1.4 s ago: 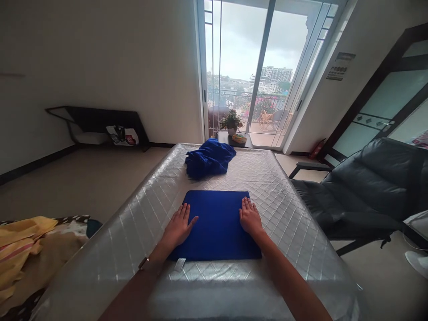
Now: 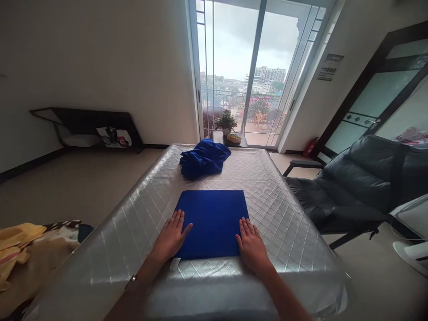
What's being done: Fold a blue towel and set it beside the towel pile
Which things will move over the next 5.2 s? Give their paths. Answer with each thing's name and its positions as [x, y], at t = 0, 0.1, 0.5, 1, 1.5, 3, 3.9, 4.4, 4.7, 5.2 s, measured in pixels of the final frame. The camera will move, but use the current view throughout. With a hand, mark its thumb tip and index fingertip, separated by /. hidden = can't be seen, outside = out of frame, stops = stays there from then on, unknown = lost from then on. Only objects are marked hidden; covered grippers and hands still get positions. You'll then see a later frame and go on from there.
left hand: [192, 225]/[184, 211] [200, 223]/[191, 209] [241, 248]/[242, 225] [186, 241]/[179, 223] [192, 239]/[182, 219] unknown
right hand: [237, 234]/[240, 221] [237, 239]/[241, 224] [238, 240]/[241, 225] [238, 240]/[241, 225] [236, 240]/[240, 226] [232, 220]/[236, 208] [235, 218]/[239, 206] [233, 212]/[237, 202] [231, 198]/[235, 190] [232, 198]/[237, 191]

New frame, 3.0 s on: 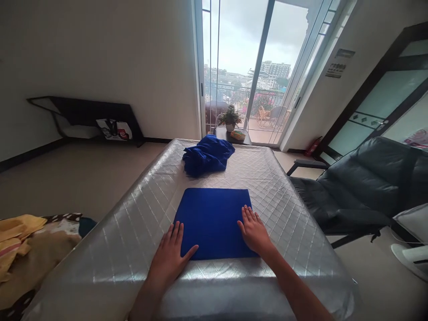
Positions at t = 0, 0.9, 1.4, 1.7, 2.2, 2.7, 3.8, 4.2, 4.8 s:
right hand: [238, 222]/[242, 209] [241, 218]/[244, 206] [239, 213]/[243, 202] [236, 198]/[241, 190] [238, 198]/[242, 190] [238, 198]/[242, 190] [238, 196]/[241, 188] [238, 196]/[242, 189] [240, 200]/[241, 189]

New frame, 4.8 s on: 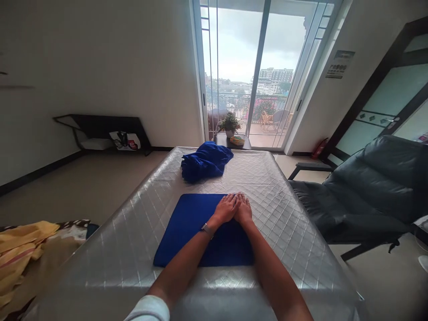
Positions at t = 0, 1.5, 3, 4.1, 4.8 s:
blue towel with white tag: [209, 227] [208, 228] [190, 217] [184, 262] [181, 261]
left hand: [239, 204]/[237, 196] [182, 196]/[184, 194] [121, 195]/[119, 186] [106, 211]/[93, 206] [49, 247]/[11, 255]
right hand: [234, 205]/[236, 195] [240, 192]/[241, 190] [274, 198]/[287, 192] [290, 215]/[301, 210] [317, 232]/[331, 232]

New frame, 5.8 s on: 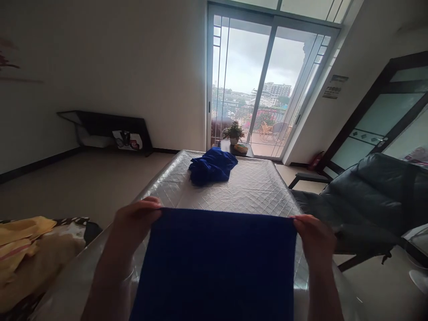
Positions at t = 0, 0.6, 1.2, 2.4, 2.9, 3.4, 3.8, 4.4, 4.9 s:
blue towel with white tag: [219, 272] [219, 232] [221, 221] stops
right hand: [292, 221]/[295, 218] [251, 196]/[251, 197] [249, 193]/[247, 192] [241, 203]/[245, 196] [241, 203]/[245, 196] [242, 203]/[244, 196] [241, 203]/[244, 196] [241, 214]/[245, 205] [241, 215]/[246, 206]

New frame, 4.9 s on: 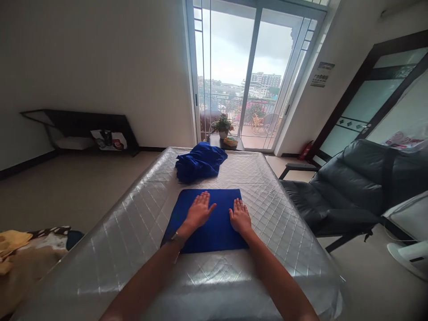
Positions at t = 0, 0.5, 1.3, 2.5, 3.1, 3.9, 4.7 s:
left hand: [215, 205]/[209, 195] [213, 214]/[209, 203] [196, 218]/[188, 206] [190, 236]/[185, 220] [237, 250]/[238, 228] [189, 248]/[181, 229] [233, 229]/[230, 215]
right hand: [230, 210]/[235, 201] [231, 209]/[236, 201] [232, 224]/[236, 212] [232, 233]/[236, 220] [234, 239]/[236, 225] [232, 237]/[237, 223] [231, 220]/[234, 209]

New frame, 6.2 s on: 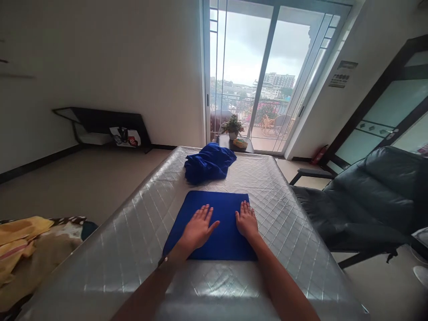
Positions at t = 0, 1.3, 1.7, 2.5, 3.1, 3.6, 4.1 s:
left hand: [217, 222]/[212, 208] [198, 206]/[191, 197] [197, 205]/[189, 197] [233, 202]/[230, 194] [203, 198]/[196, 191] stops
right hand: [237, 212]/[242, 203] [237, 200]/[242, 193] [238, 201]/[242, 193] [239, 201]/[243, 194] [238, 201]/[242, 193] [236, 205]/[241, 197] [238, 205]/[242, 197]

